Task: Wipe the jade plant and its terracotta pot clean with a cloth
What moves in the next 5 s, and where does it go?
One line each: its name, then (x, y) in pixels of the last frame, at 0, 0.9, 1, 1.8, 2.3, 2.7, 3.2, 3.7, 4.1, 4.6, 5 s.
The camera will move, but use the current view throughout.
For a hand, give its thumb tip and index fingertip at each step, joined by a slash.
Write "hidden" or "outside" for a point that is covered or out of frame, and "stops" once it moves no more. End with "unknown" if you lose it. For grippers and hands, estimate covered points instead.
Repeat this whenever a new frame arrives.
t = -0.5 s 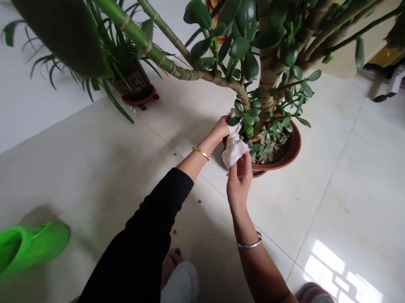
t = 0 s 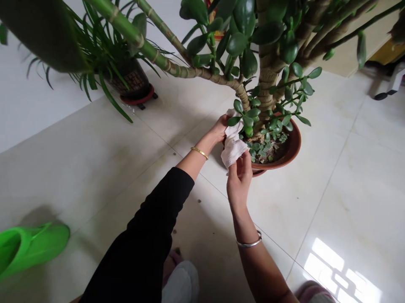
white cloth: (233, 146) (235, 146) (235, 146) (224, 144) (232, 143) (233, 144) (237, 130) (236, 127) (235, 127) (235, 126) (240, 132)
left hand: (245, 112)/(238, 121) (242, 113)/(237, 119) (241, 112)/(237, 117) (206, 113)/(210, 116) (240, 110)/(237, 108) (234, 105)/(233, 109) (231, 110)/(232, 111) (234, 111)/(235, 108) stops
right hand: (232, 157)/(237, 144) (235, 157)/(241, 143) (236, 157)/(242, 143) (238, 162)/(245, 149) (236, 161)/(245, 147) (239, 159)/(248, 147) (258, 124)/(260, 123) (248, 120)/(251, 125) (245, 118)/(247, 125) (245, 119)/(247, 124) (261, 120)/(258, 123)

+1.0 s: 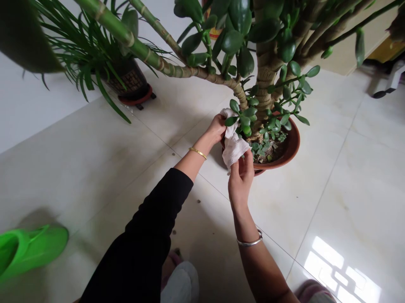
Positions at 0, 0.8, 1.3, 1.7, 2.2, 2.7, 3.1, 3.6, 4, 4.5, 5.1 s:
white cloth: (234, 146) (222, 145) (230, 144) (232, 144) (235, 130) (234, 127) (234, 127) (234, 126) (238, 132) (234, 127) (234, 129)
left hand: (239, 111)/(235, 117) (204, 113)/(208, 115) (238, 109)/(236, 108) (232, 105)/(231, 108) (229, 110)/(230, 110) (232, 111)/(234, 108) stops
right hand: (234, 157)/(240, 143) (236, 163)/(244, 149) (234, 162)/(243, 147) (238, 160)/(246, 147) (256, 124)/(258, 123) (246, 120)/(250, 125) (243, 118)/(245, 124) (243, 118)/(245, 124) (260, 119)/(256, 123) (246, 113)/(252, 114) (248, 111)/(251, 118)

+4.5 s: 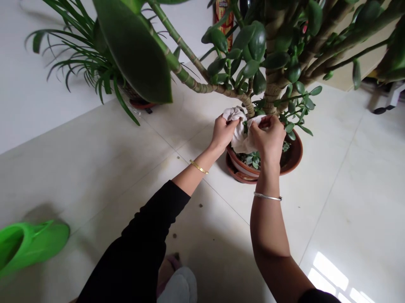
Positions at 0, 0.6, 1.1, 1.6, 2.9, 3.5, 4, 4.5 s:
white cloth: (242, 135) (241, 136) (242, 135) (242, 139) (241, 151) (246, 149) (244, 143) (249, 145)
left hand: (239, 119)/(241, 117) (239, 118)/(240, 116) (243, 121)/(242, 118) (234, 118)/(235, 118) (226, 130)/(228, 127) (234, 141)/(235, 133) (239, 136)/(237, 132) (244, 137)/(241, 132)
right hand: (253, 123)/(259, 124) (256, 121)/(258, 128) (251, 122)/(258, 126) (265, 125)/(260, 132) (268, 150)/(261, 152) (265, 141)/(265, 137) (258, 136)/(259, 124) (261, 135)/(257, 125)

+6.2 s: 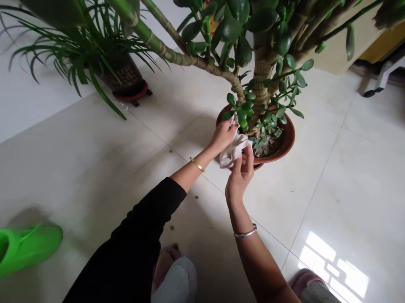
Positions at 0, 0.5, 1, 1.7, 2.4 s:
white cloth: (233, 150) (236, 149) (211, 169) (226, 166) (240, 169)
left hand: (234, 124)/(240, 121) (235, 135)/(240, 128) (210, 141)/(209, 145) (222, 140)/(218, 148) (232, 144)/(228, 154)
right hand: (241, 156)/(248, 142) (245, 157)/(251, 144) (229, 169)/(226, 170) (250, 159)/(245, 169) (267, 156)/(262, 166)

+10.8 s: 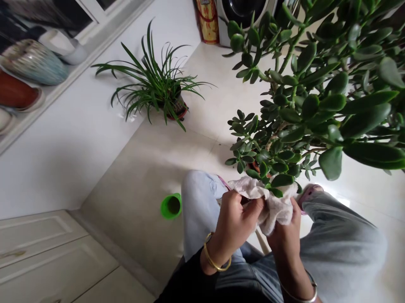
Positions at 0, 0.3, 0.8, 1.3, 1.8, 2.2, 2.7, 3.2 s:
white cloth: (267, 202) (266, 200) (267, 202) (270, 204) (268, 203) (263, 206) (253, 196) (268, 189)
left hand: (262, 195)/(263, 202) (259, 207)/(264, 205) (261, 211)/(270, 206) (264, 214)/(273, 212) (264, 213)/(271, 219) (254, 213)/(257, 217) (218, 189)/(220, 179) (258, 177)/(254, 168)
right hand: (264, 199)/(267, 196) (264, 204)/(270, 203) (264, 203)/(272, 202) (267, 203)/(272, 197) (265, 201)/(268, 196) (264, 209)/(264, 191) (270, 205)/(273, 190) (265, 197)/(272, 183)

